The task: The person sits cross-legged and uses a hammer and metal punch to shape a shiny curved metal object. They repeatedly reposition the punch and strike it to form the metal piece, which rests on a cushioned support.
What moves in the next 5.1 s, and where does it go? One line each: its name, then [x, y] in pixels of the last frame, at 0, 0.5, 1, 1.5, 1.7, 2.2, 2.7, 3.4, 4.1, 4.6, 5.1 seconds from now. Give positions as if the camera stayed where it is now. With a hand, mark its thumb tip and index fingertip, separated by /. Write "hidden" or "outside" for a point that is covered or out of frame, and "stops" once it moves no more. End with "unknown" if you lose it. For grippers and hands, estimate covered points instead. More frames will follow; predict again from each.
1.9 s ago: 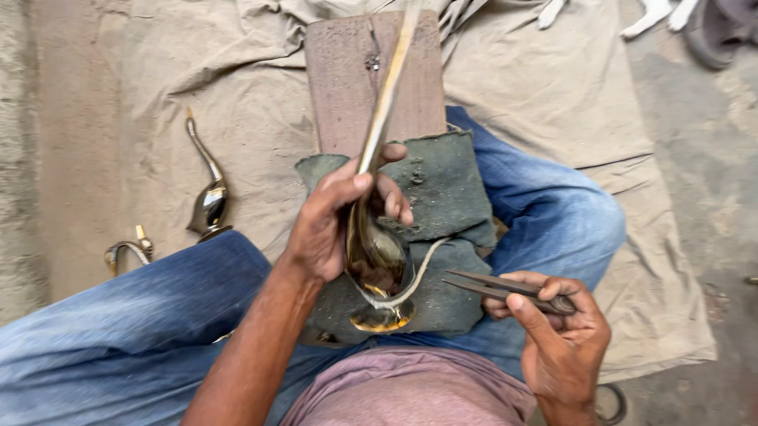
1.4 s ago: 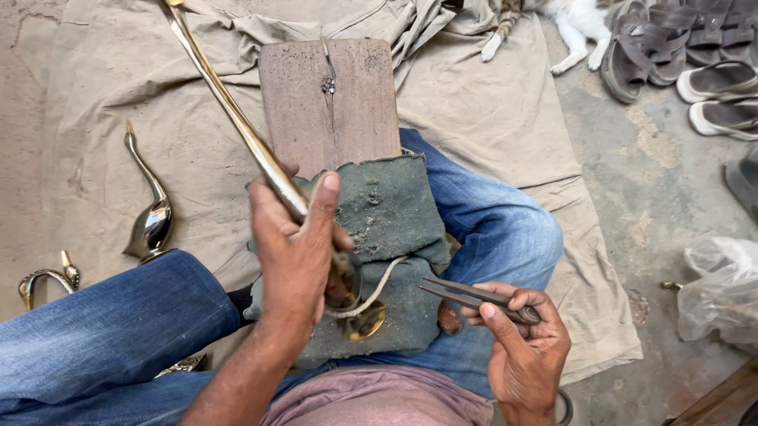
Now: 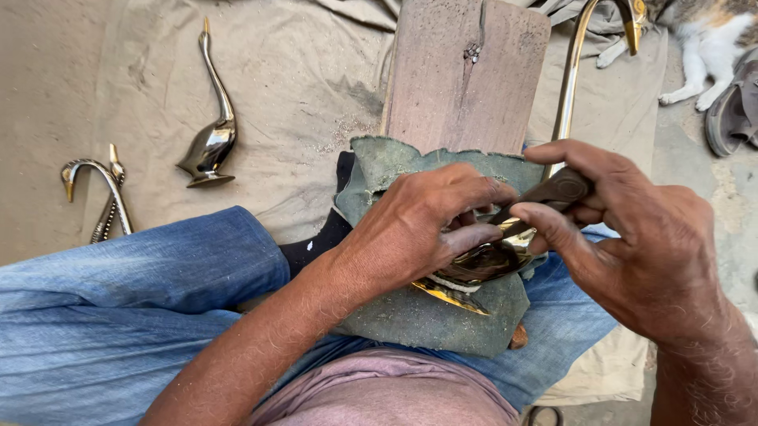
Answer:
large brass swan figurine: [491, 251] [490, 264] [492, 271] [490, 271] [489, 271] [490, 271] [523, 237] [496, 266] [501, 261] [506, 256] [506, 256]
dark metal dividers: [545, 199] [527, 208] [524, 212] [522, 212] [519, 211] [519, 211] [582, 284] [502, 214] [514, 195] [516, 185] [514, 186]
left hand: [498, 239]/[512, 195] [495, 246]/[510, 198] [494, 251]/[505, 208] [496, 251]/[504, 209] [496, 252]/[502, 209] [493, 253]/[501, 213] [505, 260]/[534, 254] [491, 256]/[487, 226] [494, 246]/[495, 207] [495, 240]/[496, 199] [495, 241]/[495, 199]
right hand: [527, 222]/[540, 154] [515, 236]/[514, 165] [516, 242]/[512, 172] [514, 240]/[509, 171] [513, 238]/[509, 168] [514, 241]/[507, 171] [569, 306]/[581, 255] [489, 247]/[503, 196] [530, 224]/[518, 160] [520, 213]/[518, 147] [531, 215]/[521, 149]

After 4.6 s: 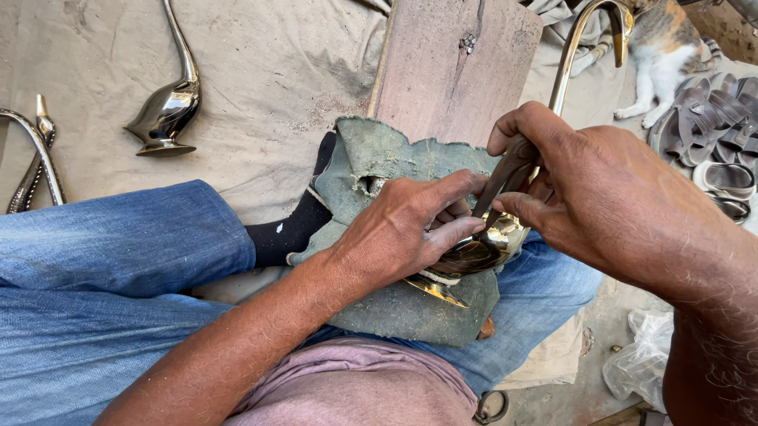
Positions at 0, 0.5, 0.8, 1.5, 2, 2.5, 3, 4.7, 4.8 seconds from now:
large brass swan figurine: [488, 246] [488, 246] [489, 247] [481, 252] [484, 244] [476, 253] [464, 222] [489, 200] [481, 212]
dark metal dividers: [506, 178] [504, 178] [508, 175] [471, 224] [459, 190] [545, 223] hidden hidden hidden
metal punch: hidden hidden hidden hidden hidden hidden hidden [77, 219] outside
left hand: [480, 230]/[486, 188] [480, 230]/[485, 188] [482, 231]/[482, 193] [467, 246]/[456, 230] [456, 224]/[434, 183] [490, 233]/[516, 214] outside [106, 221]/[94, 205] [20, 233]/[3, 216]
right hand: [506, 205]/[513, 139] [517, 208]/[515, 142] [511, 205]/[519, 142] [489, 240]/[477, 223] [483, 203]/[453, 185] [552, 258]/[590, 262] [445, 253]/[464, 248] [494, 177]/[492, 182] [506, 160]/[505, 161]

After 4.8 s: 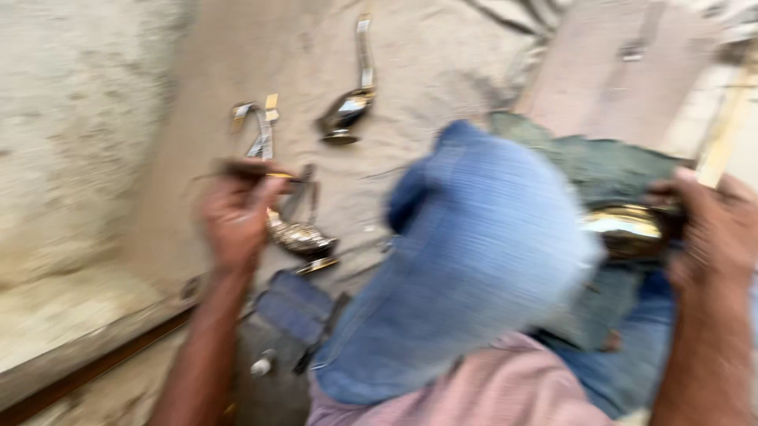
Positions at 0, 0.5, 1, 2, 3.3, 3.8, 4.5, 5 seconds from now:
large brass swan figurine: [634, 231] [679, 230] outside [661, 246] [526, 193] [550, 188] [539, 208] [539, 208]
metal punch: [255, 172] [521, 225] hidden hidden hidden hidden [599, 133] [604, 139]
wooden mallet stick: [610, 342] [610, 342] [610, 342] [610, 342] [610, 342] [610, 342] [571, 334] [686, 288]
white rope loop: hidden [566, 233] [598, 220] [659, 194] [566, 202] [580, 213] stops
torn green cushion: [586, 168] [586, 168] [586, 168] [660, 125] [630, 155] stops
left hand: [277, 181]/[271, 168] [515, 241]/[536, 212] [575, 243]/[575, 230] [661, 186]/[643, 171] [547, 208]/[509, 153] [539, 220]/[535, 144] [584, 155]/[607, 126] [591, 167]/[620, 122]
right hand: [673, 176]/[671, 179] outside outside [661, 275]/[627, 288] [427, 300]/[461, 289] [442, 311]/[449, 289] [568, 296]/[575, 272] [619, 309]/[647, 285]

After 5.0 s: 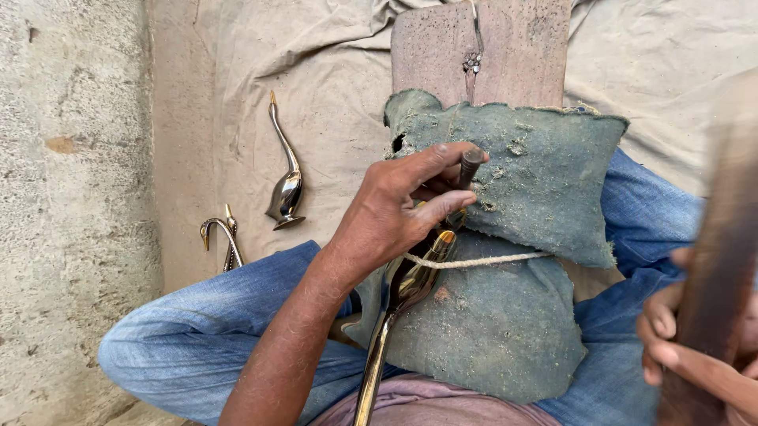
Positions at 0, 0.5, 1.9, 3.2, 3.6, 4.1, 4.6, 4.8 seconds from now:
metal punch: [467, 172] [501, 185] [495, 196] [491, 184] [488, 184] [473, 181] [464, 177] [459, 175]
wooden mallet stick: [717, 254] [642, 197] [661, 207] [632, 187] [649, 165] [736, 290] [592, 163] [587, 159]
left hand: [468, 203]/[473, 149] [480, 207]/[513, 164] [478, 217]/[497, 179] [476, 210]/[495, 166] [479, 214]/[489, 171] [466, 210]/[479, 157] [462, 207]/[467, 160] [459, 206]/[457, 158]
right hand: [637, 304]/[663, 264] [655, 277]/[678, 215] [647, 284]/[665, 237] [676, 222]/[678, 204] [674, 226]/[673, 191] [680, 231]/[675, 173] [648, 209]/[626, 137] [658, 200]/[630, 132]

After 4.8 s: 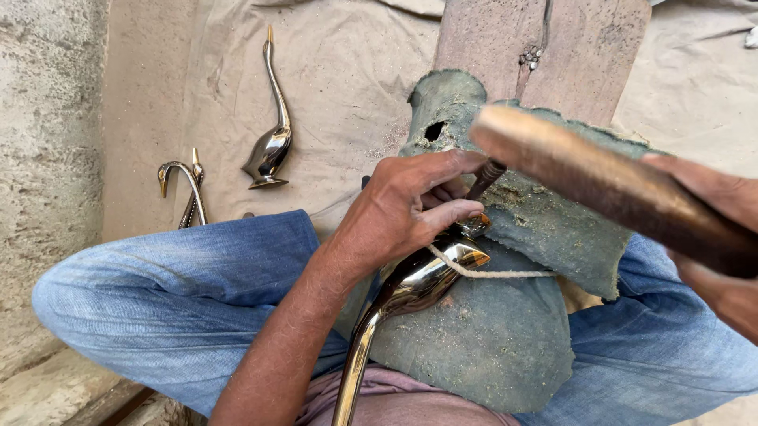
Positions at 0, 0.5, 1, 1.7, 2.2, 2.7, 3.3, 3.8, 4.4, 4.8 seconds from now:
large brass swan figurine: [420, 279] [420, 279] [420, 279] [420, 279] [439, 264] [444, 241] [524, 302] [558, 308] [570, 341] [570, 341]
metal punch: [484, 180] [478, 179] [475, 173] [434, 167] hidden hidden hidden hidden [445, 219] [515, 216]
wooden mallet stick: [616, 192] [640, 148] [615, 178] [675, 193] [575, 374] outside stops
white rope loop: [486, 275] [486, 275] [486, 275] [486, 275] [486, 275] [499, 218] [515, 233] [524, 245] [490, 248] [534, 254]
left hand: [477, 211]/[487, 161] [472, 212]/[488, 159] [465, 208]/[476, 164] [449, 203]/[447, 159] [442, 284]/[446, 208] [476, 224]/[440, 160] [545, 243]/[510, 197] [524, 251]/[502, 204] [434, 247]/[454, 215] [489, 237]/[516, 214]
right hand: [659, 242]/[655, 171] [663, 232]/[663, 171] [651, 231]/[654, 169] [663, 276]/[705, 232] [560, 397]/[588, 377] outside/[432, 421] [486, 384]/[488, 379] [515, 351]/[512, 335] [575, 415]/[594, 394] [538, 284]/[542, 252]

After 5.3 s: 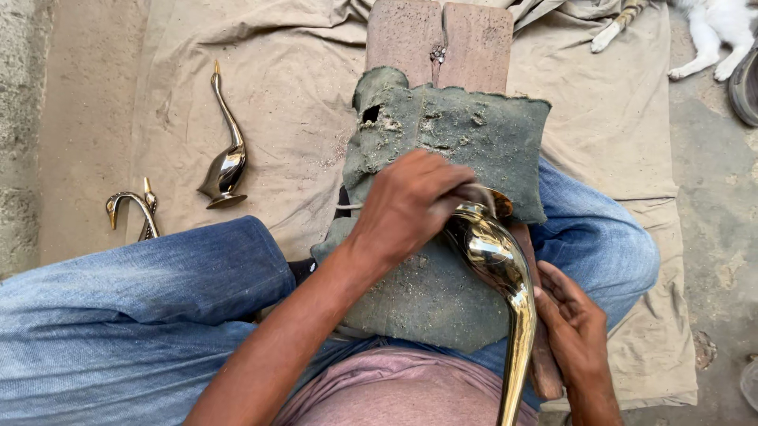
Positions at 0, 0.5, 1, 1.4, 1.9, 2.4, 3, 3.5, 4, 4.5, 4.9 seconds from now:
metal punch: [468, 192] [511, 127] [436, 194] [454, 144] [476, 84] [504, 151] [551, 177] [539, 172] [525, 171] [530, 171] [511, 168]
wooden mallet stick: [537, 314] [623, 311] [619, 279] [648, 166] [603, 138] [667, 239] [655, 177] [685, 154] [629, 190] [679, 154] [647, 141]
white rope loop: [483, 198] [512, 172] [463, 205] [427, 194] [508, 158] [457, 130] stops
left hand: [464, 201]/[473, 182] [483, 141]/[503, 131] [422, 213]/[432, 191] [357, 175]/[356, 184] [454, 120]/[466, 87] [507, 186]/[511, 154] [525, 198]/[566, 157] [519, 194]/[543, 153] [509, 198]/[524, 154] [511, 196]/[532, 155] [504, 195]/[511, 149]
right hand: [535, 289]/[541, 264] [623, 318]/[587, 280] [571, 322]/[577, 284] [551, 242]/[557, 208] [571, 200]/[576, 163] [628, 263]/[660, 211] [645, 254]/[667, 217] [669, 248]/[678, 219] [708, 252]/[701, 212] [696, 237]/[696, 201] [688, 218]/[688, 179]

